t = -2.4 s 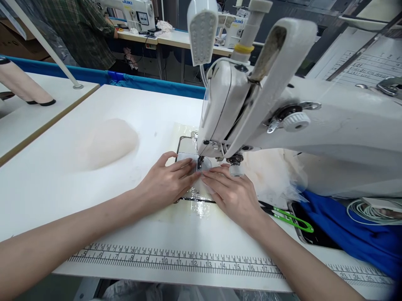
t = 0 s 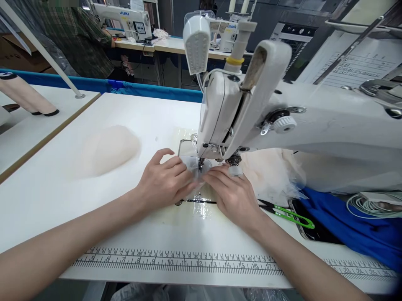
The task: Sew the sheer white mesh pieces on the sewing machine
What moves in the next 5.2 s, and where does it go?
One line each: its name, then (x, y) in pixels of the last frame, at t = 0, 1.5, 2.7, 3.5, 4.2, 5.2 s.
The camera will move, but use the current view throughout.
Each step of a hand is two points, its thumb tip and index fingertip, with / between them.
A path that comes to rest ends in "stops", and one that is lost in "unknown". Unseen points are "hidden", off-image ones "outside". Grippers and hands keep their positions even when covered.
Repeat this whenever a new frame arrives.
sheer white mesh piece: (199, 174) (201, 183) (199, 191) (200, 186) (199, 180) (199, 173)
left hand: (198, 180)/(190, 178) (198, 190)/(201, 176) (193, 195)/(200, 185) (194, 192)/(201, 182) (194, 189)/(201, 180) (199, 182)/(198, 166)
right hand: (220, 182)/(202, 178) (208, 183)/(206, 170) (210, 197)/(203, 196) (211, 190)/(203, 187) (207, 190)/(202, 186) (204, 182)/(204, 173)

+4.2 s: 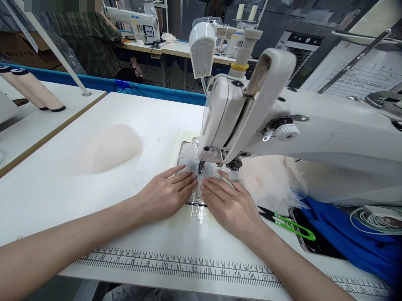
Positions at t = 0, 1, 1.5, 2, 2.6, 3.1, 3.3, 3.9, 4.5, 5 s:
sheer white mesh piece: (199, 182) (198, 175) (196, 176) (194, 198) (197, 205) (195, 209) (197, 206) (198, 212) (199, 216) (203, 207)
left hand: (192, 191)/(200, 183) (198, 185)/(198, 168) (196, 194)/(193, 183) (187, 187)/(182, 181) (189, 193)/(189, 198) (191, 195)/(197, 201) (192, 193)/(199, 193) (193, 193)/(194, 195) (193, 196)/(195, 199) (197, 203)/(202, 194)
right hand: (206, 193)/(201, 189) (204, 185)/(203, 176) (211, 188)/(200, 181) (215, 208)/(205, 222) (204, 192)/(202, 188) (206, 196)/(199, 199) (205, 198)/(200, 191) (210, 200)/(198, 195) (210, 192)/(209, 202) (212, 183)/(207, 185)

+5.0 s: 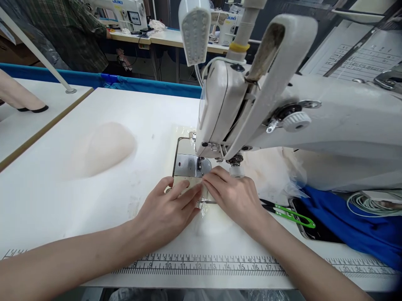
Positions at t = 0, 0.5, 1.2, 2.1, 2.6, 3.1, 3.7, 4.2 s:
sheer white mesh piece: (204, 205) (203, 192) (203, 186) (204, 183) (201, 180) (205, 176) stops
left hand: (198, 201)/(202, 191) (197, 193)/(202, 181) (201, 189)/(202, 176) (201, 189)/(204, 175) (189, 192)/(204, 178) (195, 166)/(202, 174) (198, 173)/(199, 170) (197, 175)/(200, 176)
right hand: (212, 179)/(207, 182) (208, 183)/(207, 172) (209, 178)/(208, 167) (209, 177)/(208, 165) (212, 192)/(208, 195) (215, 176)/(212, 175) (213, 173)/(211, 171) (210, 173)/(215, 176)

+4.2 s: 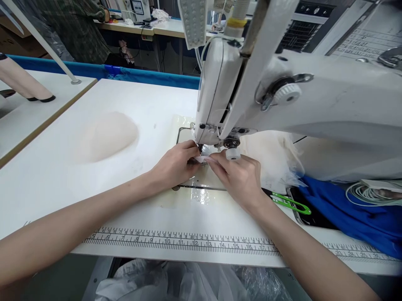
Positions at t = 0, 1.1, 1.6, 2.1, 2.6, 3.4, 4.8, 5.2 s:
left hand: (197, 161)/(199, 163) (192, 175)/(203, 169) (192, 175)/(203, 168) (192, 165)/(203, 160) (194, 175)/(199, 166) (194, 169)/(200, 160) (193, 165)/(194, 156) (197, 179)/(199, 164)
right hand: (208, 157)/(214, 162) (211, 176)/(203, 176) (213, 175)/(204, 177) (211, 167)/(205, 166) (203, 175)/(202, 167) (204, 169)/(203, 159) (215, 176)/(201, 172) (220, 173)/(203, 173)

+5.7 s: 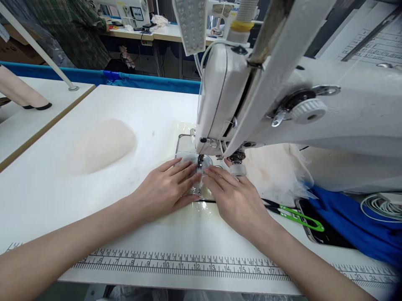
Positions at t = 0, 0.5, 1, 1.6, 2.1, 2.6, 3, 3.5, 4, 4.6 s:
left hand: (200, 196)/(201, 175) (198, 194)/(201, 174) (193, 182)/(199, 172) (190, 189)/(199, 179) (190, 189)/(199, 177) (191, 184)/(199, 173) (190, 188)/(199, 179) (193, 186)/(200, 175) (194, 184)/(201, 174) (185, 169)/(188, 159)
right hand: (223, 187)/(205, 180) (219, 183)/(204, 178) (208, 175)/(202, 176) (205, 192)/(200, 186) (204, 193)/(200, 185) (204, 189)/(201, 181) (204, 189)/(202, 181) (203, 183)/(201, 174) (203, 181)/(202, 170) (211, 179)/(208, 168)

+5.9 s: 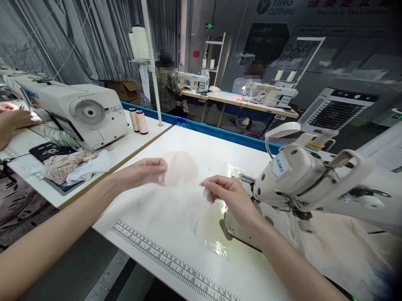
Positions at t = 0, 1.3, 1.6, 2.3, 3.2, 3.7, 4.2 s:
sheer white mesh piece: (179, 194) (187, 174) stops
sheer white mesh piece: hidden hidden (337, 251) (360, 266) outside (266, 285) (263, 274)
right hand: (204, 180)/(202, 187) (234, 227)/(225, 227) (380, 290)/(342, 250) (388, 283)/(388, 296) (278, 278)/(290, 296) (269, 244)/(272, 262) (263, 240)/(259, 244)

